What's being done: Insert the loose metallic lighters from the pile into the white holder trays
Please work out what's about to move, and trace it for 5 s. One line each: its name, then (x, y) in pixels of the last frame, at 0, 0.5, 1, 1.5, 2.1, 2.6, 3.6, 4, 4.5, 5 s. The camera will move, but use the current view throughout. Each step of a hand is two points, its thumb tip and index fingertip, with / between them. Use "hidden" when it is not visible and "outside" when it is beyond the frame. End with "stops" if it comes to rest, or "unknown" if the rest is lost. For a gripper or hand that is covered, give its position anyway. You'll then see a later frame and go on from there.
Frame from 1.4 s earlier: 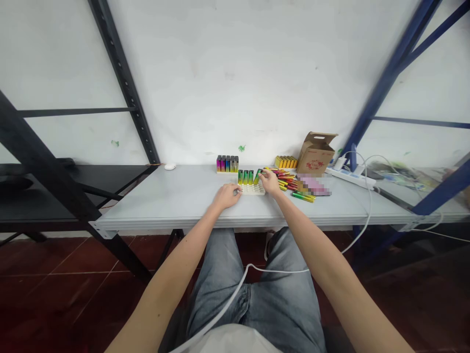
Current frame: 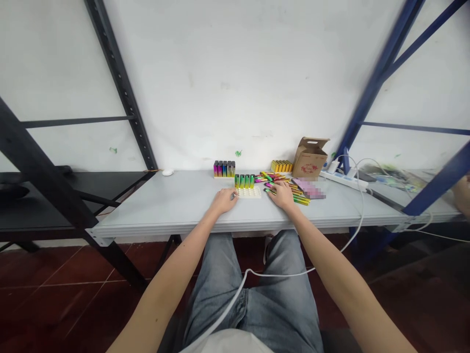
green-gold metallic lighter: (270, 190) (270, 179) (274, 184) (271, 184) (271, 187) (271, 186) (272, 186) (271, 187) (270, 188) (268, 182)
right hand: (269, 192)/(270, 190) (264, 179)/(266, 178) (282, 170)/(272, 181) (275, 173)/(269, 180) (276, 176)/(269, 182) (274, 178)/(270, 184) (274, 178)/(271, 185) (272, 178)/(270, 185) (271, 178)/(269, 183) (264, 181)/(267, 183)

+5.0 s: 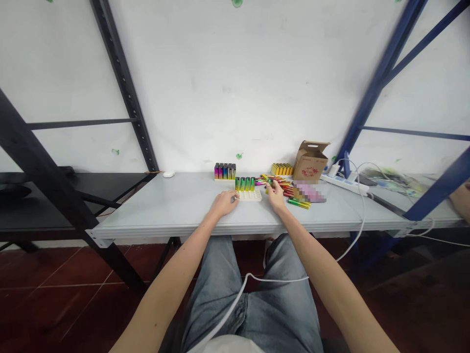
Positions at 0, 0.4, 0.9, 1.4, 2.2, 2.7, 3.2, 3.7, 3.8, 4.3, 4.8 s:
green-gold metallic lighter: (269, 185) (262, 185) (258, 183) stops
right hand: (265, 184)/(268, 185) (261, 185)/(262, 182) (258, 184)/(257, 180) (261, 187)/(259, 184) (271, 190)/(273, 188) (270, 191)/(272, 188) (278, 186)/(273, 181) (279, 181)/(276, 182) (274, 182)/(274, 182) (277, 182)/(277, 182) (271, 184)/(271, 183)

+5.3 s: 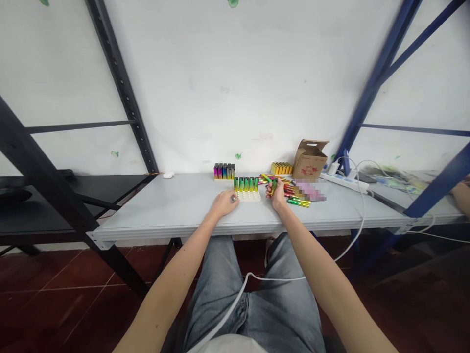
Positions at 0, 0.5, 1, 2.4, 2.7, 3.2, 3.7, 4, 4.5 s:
green-gold metallic lighter: (274, 187) (272, 188) (271, 189) (270, 190) (269, 189) (240, 187) (238, 188) stops
right hand: (278, 177)/(272, 186) (278, 181)/(272, 185) (276, 179)/(272, 186) (276, 178)/(270, 186) (274, 179)/(271, 184) (242, 187)/(241, 183) (240, 185)/(238, 181) (238, 184)/(235, 180) (240, 190)/(238, 177)

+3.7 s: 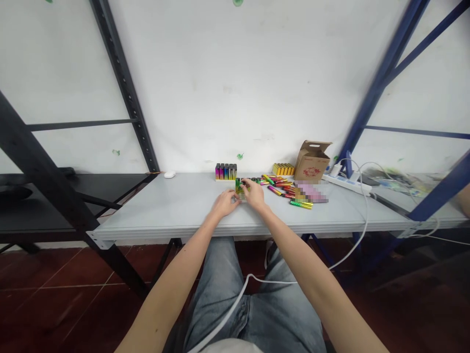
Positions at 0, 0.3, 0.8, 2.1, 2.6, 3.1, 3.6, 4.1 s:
green-gold metallic lighter: (300, 204) (300, 204) (300, 204) (269, 193) (273, 184) (270, 189) (270, 186) (273, 189)
right hand: (242, 185)/(240, 181) (240, 185)/(237, 180) (241, 190)/(240, 177) (270, 193)/(268, 195) (275, 181)/(272, 180) (271, 178)/(266, 185) (273, 178)/(269, 179) (282, 177)/(276, 184)

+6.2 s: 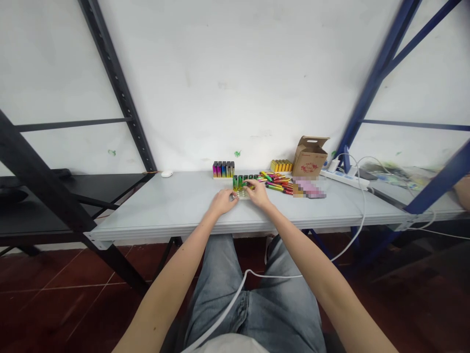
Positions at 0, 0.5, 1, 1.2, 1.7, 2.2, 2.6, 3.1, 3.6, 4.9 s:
green-gold metallic lighter: hidden hidden hidden hidden hidden (264, 188) (266, 186) (270, 182) (273, 182) (279, 187)
right hand: (245, 187)/(242, 183) (244, 185)/(241, 184) (244, 184)/(241, 183) (243, 184)/(241, 177) (258, 183)/(258, 174) (268, 192)/(265, 183) (267, 186)/(264, 182) (268, 180)/(266, 181) (272, 179)/(271, 180) (288, 175)/(280, 184)

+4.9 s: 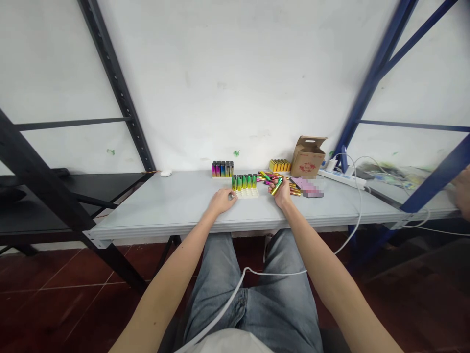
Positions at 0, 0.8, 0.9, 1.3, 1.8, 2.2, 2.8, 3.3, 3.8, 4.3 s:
green-gold metallic lighter: (277, 186) (277, 186) (277, 186) (276, 187) (269, 187) (249, 183) (246, 183) stops
right hand: (285, 174)/(278, 183) (278, 179)/(276, 185) (278, 180)/(276, 185) (277, 178)/(275, 185) (269, 177)/(267, 183) (245, 184)/(243, 181) (245, 183)/(247, 179) (244, 183)/(245, 181) (265, 180)/(266, 179) (257, 179)/(260, 175)

